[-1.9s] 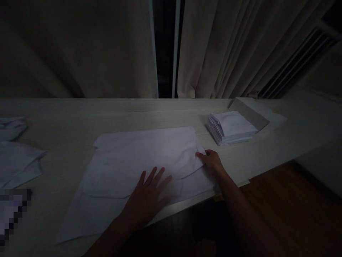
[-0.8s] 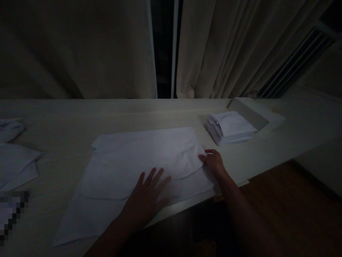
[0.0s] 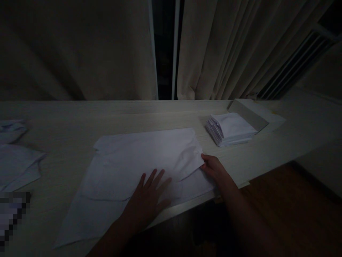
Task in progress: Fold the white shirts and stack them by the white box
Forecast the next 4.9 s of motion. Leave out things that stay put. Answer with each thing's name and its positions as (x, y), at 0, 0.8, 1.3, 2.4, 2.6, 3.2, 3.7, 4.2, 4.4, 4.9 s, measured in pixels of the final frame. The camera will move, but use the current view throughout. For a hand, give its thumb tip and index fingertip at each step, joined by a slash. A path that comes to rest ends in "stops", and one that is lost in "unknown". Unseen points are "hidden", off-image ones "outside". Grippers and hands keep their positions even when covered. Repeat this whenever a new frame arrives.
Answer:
right hand: (200, 155)/(199, 156) (200, 158)/(198, 161) (197, 138)/(196, 136) unknown

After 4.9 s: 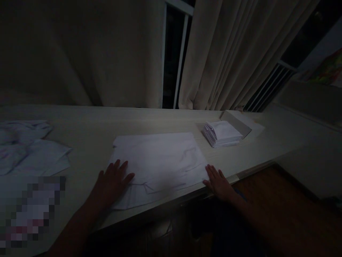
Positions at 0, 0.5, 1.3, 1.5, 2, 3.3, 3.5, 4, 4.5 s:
white shirt: (157, 166) (158, 166) (158, 167) (160, 166) (163, 169) (159, 176) (162, 178) (160, 178) (163, 184)
right hand: (205, 182)/(205, 168) (209, 174)/(209, 167) (209, 176)/(208, 170) (211, 175)/(211, 169) (216, 175)/(215, 166) (218, 167)/(215, 171) (210, 166)/(212, 173) (207, 165)/(205, 164) (213, 173)/(207, 168)

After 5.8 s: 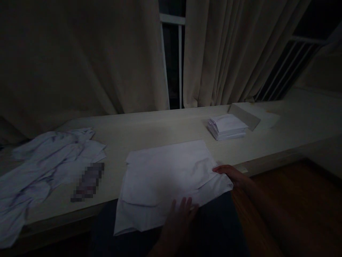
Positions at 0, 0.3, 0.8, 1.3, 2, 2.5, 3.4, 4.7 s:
white shirt: (169, 181) (170, 181) (172, 178) (170, 174) (174, 164) (175, 157) stops
left hand: (187, 219)/(196, 208) (179, 208)/(190, 197) (178, 200)/(183, 194) (181, 191)/(183, 186) (176, 172)/(177, 175) (173, 149)/(170, 150) (171, 146)/(170, 148) (172, 146)/(170, 148)
right hand: (218, 173)/(215, 171) (219, 173)/(216, 171) (216, 164)/(215, 164) (180, 174)/(180, 178) (221, 175)/(212, 174) (202, 143)/(198, 144) (201, 143)/(203, 145) (202, 144)/(202, 142)

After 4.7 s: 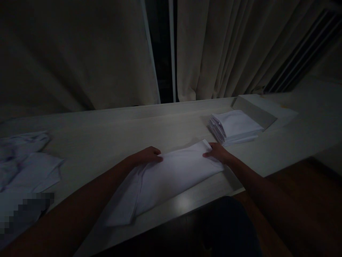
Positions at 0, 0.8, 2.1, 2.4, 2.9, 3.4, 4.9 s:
white shirt: (167, 176) (169, 171) (169, 168) (167, 169) (168, 169) (169, 168) (166, 172)
left hand: (162, 160)/(159, 162) (162, 155)/(158, 158) (162, 153)/(157, 157) (162, 153)/(157, 157) (163, 152)/(157, 155) (163, 152)/(158, 155) (135, 184)/(131, 168)
right hand: (204, 156)/(203, 151) (203, 150)/(204, 150) (206, 142)/(207, 140) (171, 177)/(169, 162) (199, 159)/(204, 149) (189, 150)/(197, 143) (157, 172)/(151, 162)

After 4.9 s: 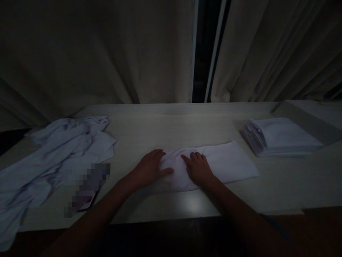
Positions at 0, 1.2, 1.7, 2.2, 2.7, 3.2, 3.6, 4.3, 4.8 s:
white shirt: (197, 168) (194, 168) (193, 170) (194, 169) (188, 170) (189, 175) stops
left hand: (170, 171)/(166, 156) (148, 187)/(137, 176) (145, 179)/(142, 179) (143, 173)/(140, 180) (146, 158)/(144, 164) (145, 157)/(143, 167) (147, 157)/(144, 158) (150, 158)/(148, 157) (144, 161)/(148, 157)
right hand: (188, 165)/(182, 155) (186, 162)/(183, 157) (185, 163)/(183, 156) (162, 190)/(162, 172) (189, 158)/(188, 149) (201, 153)/(202, 155) stops

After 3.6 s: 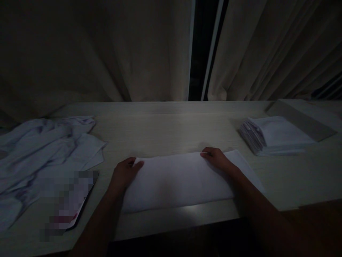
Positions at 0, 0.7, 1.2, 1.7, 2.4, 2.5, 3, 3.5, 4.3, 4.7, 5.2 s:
right hand: (202, 153)/(202, 157) (201, 158)/(202, 157) (201, 156)/(202, 155) (200, 154)/(200, 154) (186, 175)/(185, 162) (192, 169)/(191, 157) (204, 163)/(203, 151) (204, 162)/(203, 151) (204, 161)/(203, 151) (204, 161)/(203, 149) (199, 165)/(199, 154)

